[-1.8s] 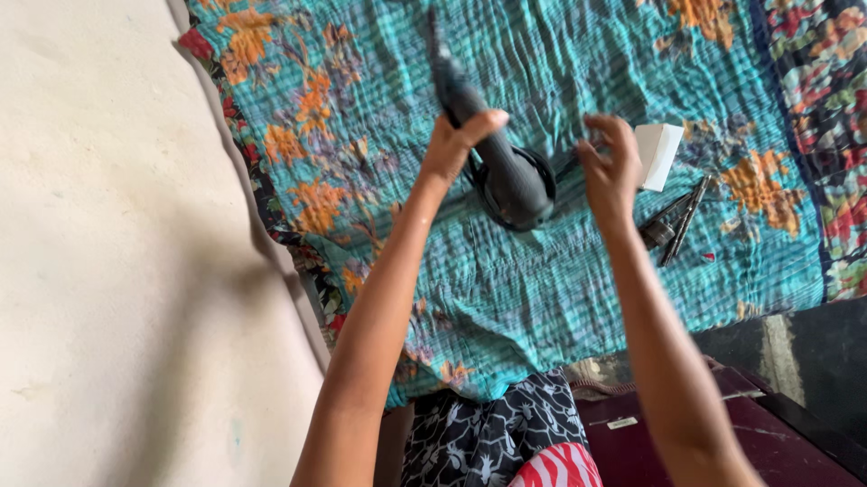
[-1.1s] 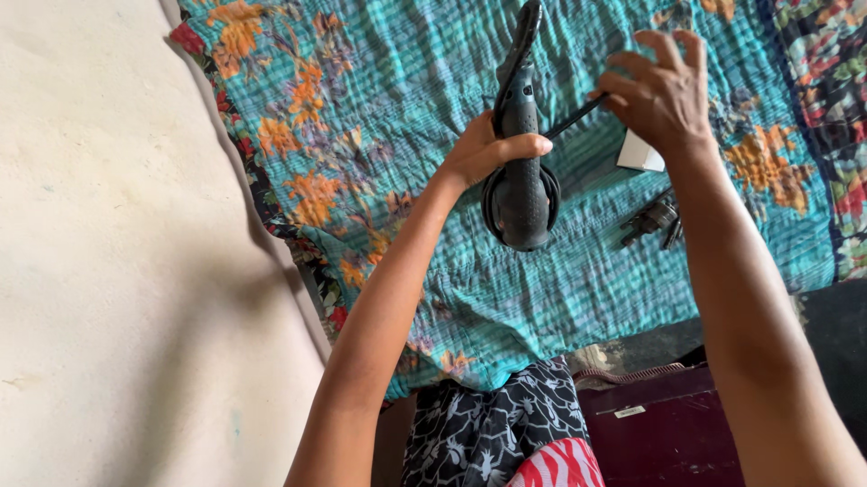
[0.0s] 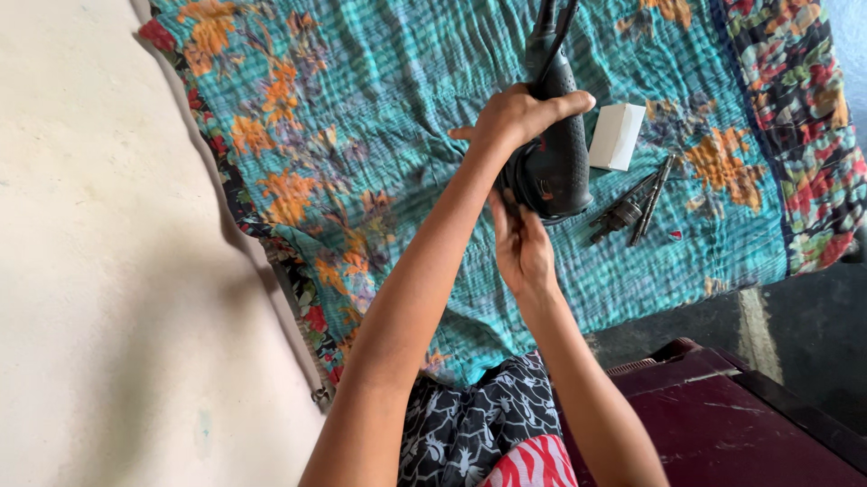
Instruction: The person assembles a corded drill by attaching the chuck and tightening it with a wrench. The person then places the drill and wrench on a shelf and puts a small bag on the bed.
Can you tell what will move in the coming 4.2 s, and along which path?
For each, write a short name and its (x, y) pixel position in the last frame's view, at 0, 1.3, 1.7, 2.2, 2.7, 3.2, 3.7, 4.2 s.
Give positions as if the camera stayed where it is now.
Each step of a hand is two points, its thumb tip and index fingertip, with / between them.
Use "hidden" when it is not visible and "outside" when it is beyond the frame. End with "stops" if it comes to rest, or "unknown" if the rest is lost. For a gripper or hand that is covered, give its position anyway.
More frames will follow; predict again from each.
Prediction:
dark teal corded drill: (553, 149) (488, 154) (475, 135) (464, 141) (475, 137) (489, 127) (546, 117) (556, 126)
left hand: (576, 103)/(542, 115) (493, 102)/(488, 98) (473, 74)/(466, 78) (472, 75)/(463, 73) (498, 114)/(485, 106) (508, 138)/(459, 120) (568, 155)/(514, 96) (568, 143)/(545, 102)
right hand: (525, 208)/(508, 192) (569, 124)/(578, 125) (546, 210)/(554, 198) (444, 243)/(464, 203) (458, 213)/(487, 203) (449, 206)/(511, 106) (494, 146)/(562, 104) (595, 220)/(615, 205)

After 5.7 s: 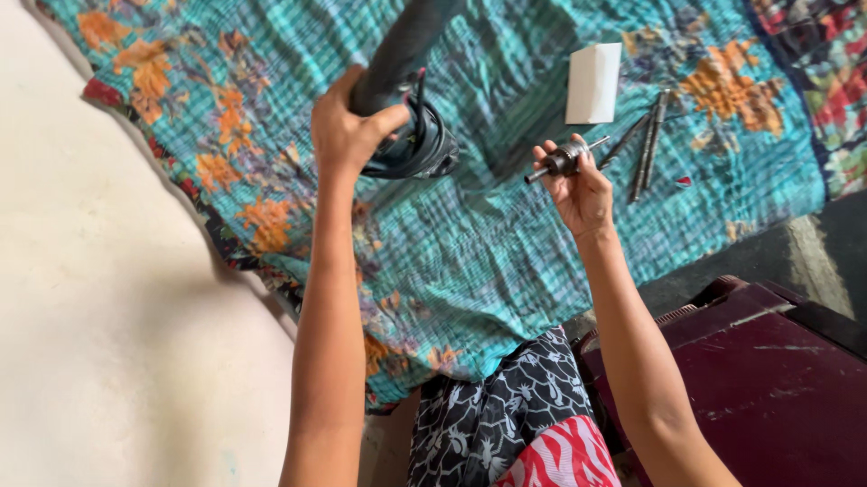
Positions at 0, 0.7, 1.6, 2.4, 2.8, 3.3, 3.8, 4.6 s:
dark teal corded drill: (404, 108) (358, 214) (390, 208) (510, 177) (510, 179) (469, 175) (465, 177) (459, 182)
metal drill chuck with shank: (565, 160) (496, 145) (532, 147) (643, 150) (609, 156) (648, 147) (611, 168) (604, 221)
left hand: (401, 107)/(382, 93) (301, 231)/(308, 226) (328, 234)/(333, 226) (459, 159)/(484, 159) (533, 228)/(512, 164) (534, 210)/(537, 171) (540, 216)/(535, 181) (537, 218)/(534, 184)
right hand: (584, 155)/(574, 137) (486, 146)/(507, 141) (543, 141)/(546, 145) (628, 175)/(654, 132) (590, 175)/(622, 131) (629, 153)/(659, 112) (577, 181)/(635, 133) (596, 251)/(605, 188)

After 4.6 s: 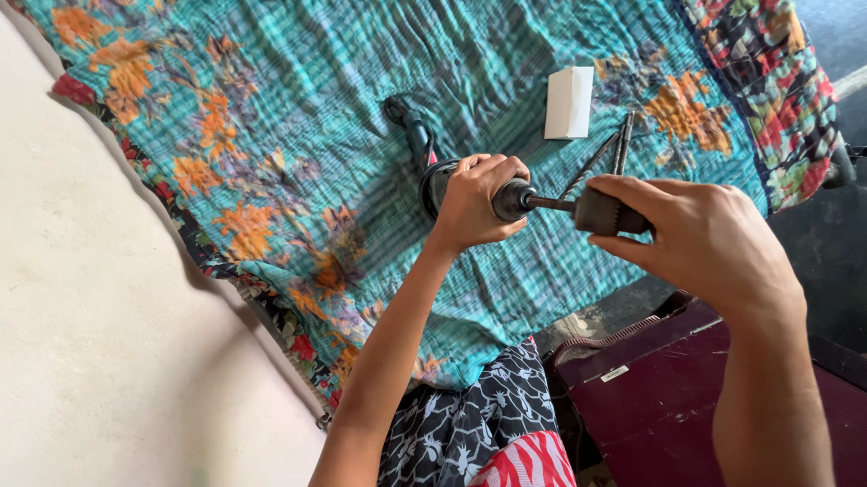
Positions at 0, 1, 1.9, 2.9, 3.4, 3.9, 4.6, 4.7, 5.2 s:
dark teal corded drill: (444, 183) (437, 189) (436, 181) (428, 166) stops
metal drill chuck with shank: (607, 212) (552, 198) (550, 184) (552, 163) stops
long metal drill bit: (591, 162) (591, 162) (591, 162) (555, 136) (625, 139) (735, 176) (733, 170) (730, 167) (743, 154)
left hand: (525, 213)/(521, 179) (528, 219)/(527, 182) (520, 204)/(523, 170) (519, 180)/(519, 150) stops
right hand: (594, 241)/(597, 179) (530, 220)/(577, 209) (536, 207)/(562, 163) (524, 163)/(536, 155) (631, 172)/(633, 158) (752, 191)/(754, 170) (760, 180)/(772, 157) (759, 176)/(770, 154) (770, 156)/(825, 122)

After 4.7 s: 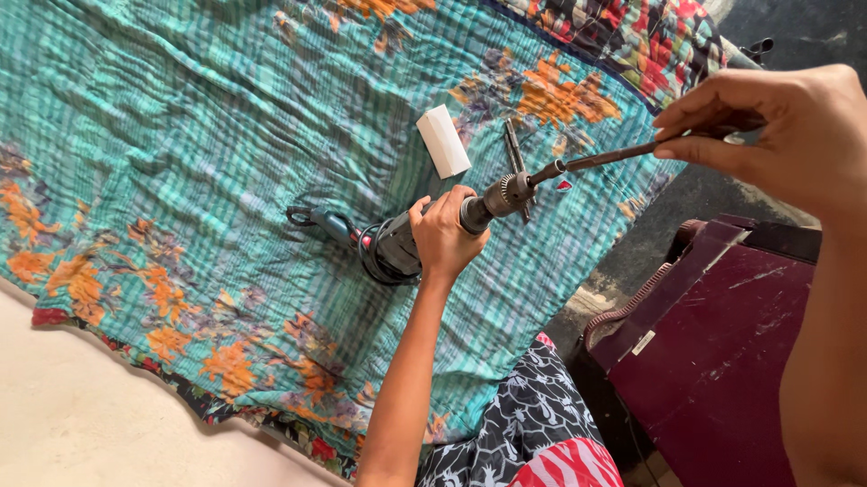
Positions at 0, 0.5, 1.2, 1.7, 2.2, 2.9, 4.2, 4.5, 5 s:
dark teal corded drill: (397, 246) (395, 244) (394, 246) (392, 245) (394, 245) (394, 246) (412, 228) stops
metal drill chuck with shank: (508, 193) (508, 195) (508, 196) (505, 194) (504, 200) (481, 240) (523, 188) (529, 186) (536, 182)
long metal drill bit: (643, 149) (643, 139) (649, 125) (636, 119) (646, 127) (556, 223) (549, 149) (524, 135) (548, 127)
left hand: (482, 218)/(473, 199) (481, 220)/(473, 200) (480, 220)/(472, 201) (478, 218)/(470, 199) (478, 222)/(470, 203) (477, 244)/(461, 227) (497, 207)/(486, 185) stops
right hand: (672, 146)/(672, 122) (668, 130)/(697, 84) (672, 111)/(682, 98) (643, 104)/(656, 102) (657, 114)/(662, 108) (521, 254)/(514, 221) (541, 154)/(546, 141) (526, 143)/(517, 129) (534, 131)/(525, 125)

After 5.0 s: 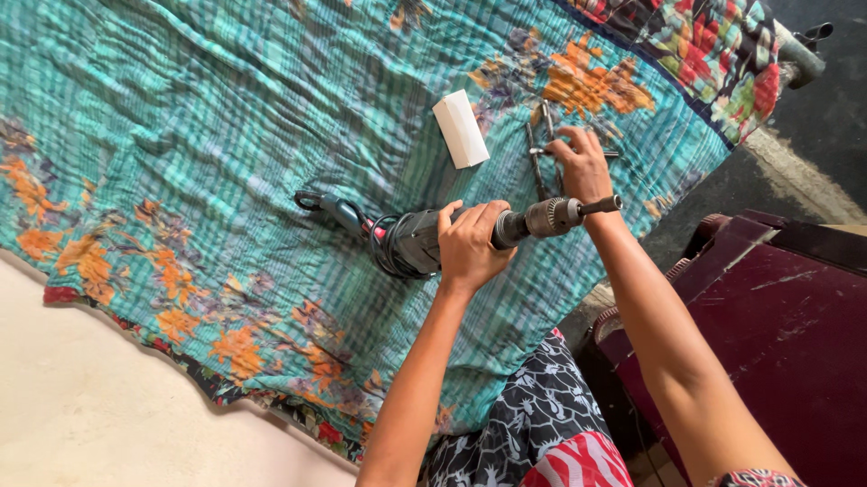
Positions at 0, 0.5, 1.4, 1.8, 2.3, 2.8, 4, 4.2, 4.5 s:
dark teal corded drill: (417, 243) (420, 235) (418, 231) (420, 230) (421, 243) (418, 262) (448, 238) (450, 233) (452, 247)
metal drill chuck with shank: (553, 216) (554, 220) (548, 224) (550, 223) (549, 225) (571, 223) (596, 193) (600, 184) (594, 197)
long metal drill bit: (576, 153) (565, 154) (570, 144) (599, 178) (636, 204) (597, 205) (597, 185) (606, 174) (597, 184)
pair of long metal drill bits: (540, 156) (540, 156) (569, 151) (599, 178) (645, 216) (593, 233) (567, 204) (578, 195) (573, 204)
left hand: (512, 233)/(505, 209) (515, 231)/(508, 206) (512, 233)/(505, 206) (514, 236)/(506, 207) (511, 239)/(506, 214) (521, 253)/(516, 219) (377, 222)/(348, 220) (371, 223)/(339, 222) (371, 239)/(336, 241)
right hand: (560, 153)/(551, 146) (564, 150)/(567, 145) (563, 144)/(564, 141) (580, 181)/(582, 173) (606, 223)/(611, 197) (545, 227)/(567, 207) (557, 212)/(575, 192) (563, 198)/(577, 183) (562, 210)/(574, 195)

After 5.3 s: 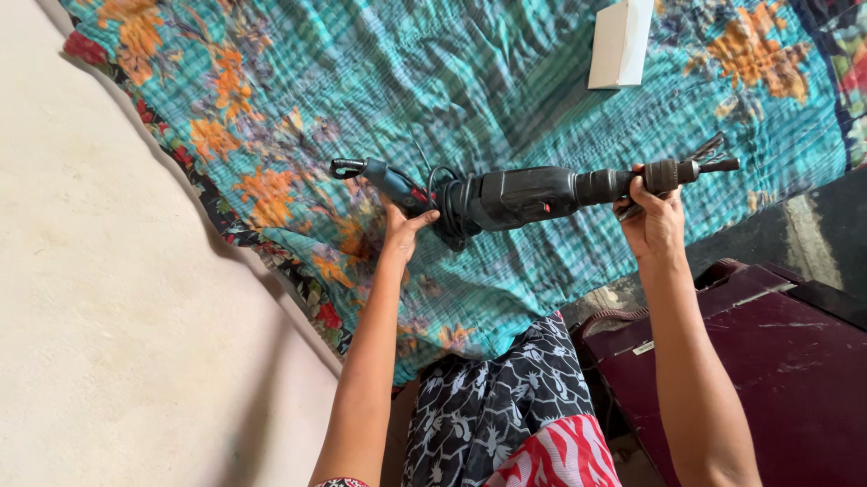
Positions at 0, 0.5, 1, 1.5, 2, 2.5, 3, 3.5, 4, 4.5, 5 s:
dark teal corded drill: (504, 199) (508, 224) (420, 265) outside outside outside outside outside outside outside outside
metal drill chuck with shank: (668, 174) (726, 185) (843, 201) hidden outside outside outside outside outside outside outside
long metal drill bit: (691, 158) (755, 162) hidden hidden hidden outside outside outside hidden hidden hidden
pair of long metal drill bits: (694, 158) (759, 162) hidden hidden hidden outside outside outside hidden hidden hidden
left hand: (436, 213)/(389, 179) (421, 233)/(366, 191) (285, 296)/(164, 238) outside outside outside outside outside outside outside outside
right hand: (634, 178)/(657, 167) (684, 191)/(706, 174) (756, 171)/(761, 150) unknown

